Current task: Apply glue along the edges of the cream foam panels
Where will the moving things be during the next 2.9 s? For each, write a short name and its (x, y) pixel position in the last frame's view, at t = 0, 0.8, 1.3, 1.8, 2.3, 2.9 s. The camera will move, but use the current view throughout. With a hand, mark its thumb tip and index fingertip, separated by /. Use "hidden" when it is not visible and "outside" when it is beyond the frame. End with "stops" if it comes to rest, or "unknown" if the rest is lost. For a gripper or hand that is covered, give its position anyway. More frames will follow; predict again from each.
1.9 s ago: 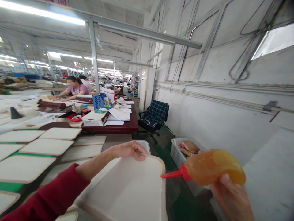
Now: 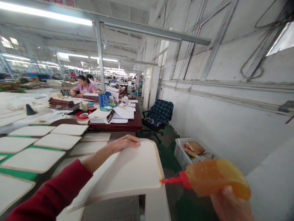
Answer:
cream foam panel: (127, 170) (130, 169) (130, 167) (131, 170) (134, 176) (133, 191)
amber glue bottle with red nozzle: (212, 175) (205, 166) (197, 159) (189, 155) (184, 158) (181, 170)
left hand: (140, 146)/(143, 148) (138, 138)/(140, 138) (135, 139)/(138, 140) (135, 139)/(133, 143) (134, 144)/(132, 148) (133, 157)/(135, 163)

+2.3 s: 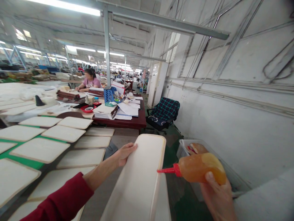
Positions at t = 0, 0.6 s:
cream foam panel: (138, 181) (136, 197)
amber glue bottle with red nozzle: (198, 168) (192, 180)
left hand: (139, 145)/(137, 149) (137, 159)/(139, 164)
right hand: (202, 171)/(208, 162) (198, 182)/(201, 173)

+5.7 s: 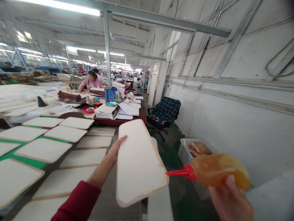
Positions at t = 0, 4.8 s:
cream foam panel: (139, 162) (146, 163)
left hand: (129, 138)/(134, 140) (149, 151)/(152, 144)

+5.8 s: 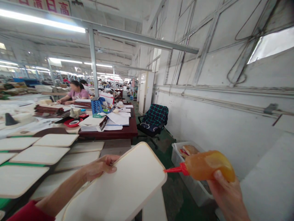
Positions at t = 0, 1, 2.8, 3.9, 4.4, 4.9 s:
cream foam panel: (122, 187) (128, 183) (127, 188) (126, 190) (126, 190) (124, 186)
amber glue bottle with red nozzle: (206, 166) (205, 170) (193, 173) (185, 184) (187, 178) (189, 171)
left hand: (118, 173)/(127, 161) (122, 171)/(131, 164) (126, 164)/(127, 159) (125, 165)/(125, 161) (124, 163)/(124, 159) (122, 159)/(120, 155)
right hand: (212, 167)/(213, 157) (210, 171)/(214, 164) (195, 173)/(201, 165) (189, 186)/(191, 171) unknown

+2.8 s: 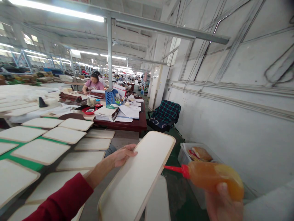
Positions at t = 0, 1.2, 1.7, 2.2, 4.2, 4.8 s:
cream foam panel: (138, 177) (136, 178) (136, 178) (135, 174) (138, 172) (138, 183)
amber glue bottle with red nozzle: (211, 177) (200, 186) (203, 181) (207, 175) hidden hidden
left hand: (138, 155)/(139, 150) (137, 155)/(136, 152) (135, 153)/(135, 150) (134, 149)/(132, 145) (137, 149)/(134, 145) (135, 156)/(130, 150)
right hand: (216, 178)/(223, 171) (205, 189)/(207, 174) unknown

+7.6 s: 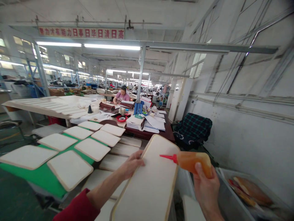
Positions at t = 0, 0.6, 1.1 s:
amber glue bottle with red nozzle: (192, 162) (181, 182) (187, 189)
right hand: (198, 165)/(202, 162) (190, 180)/(194, 174) (196, 180)/(198, 171)

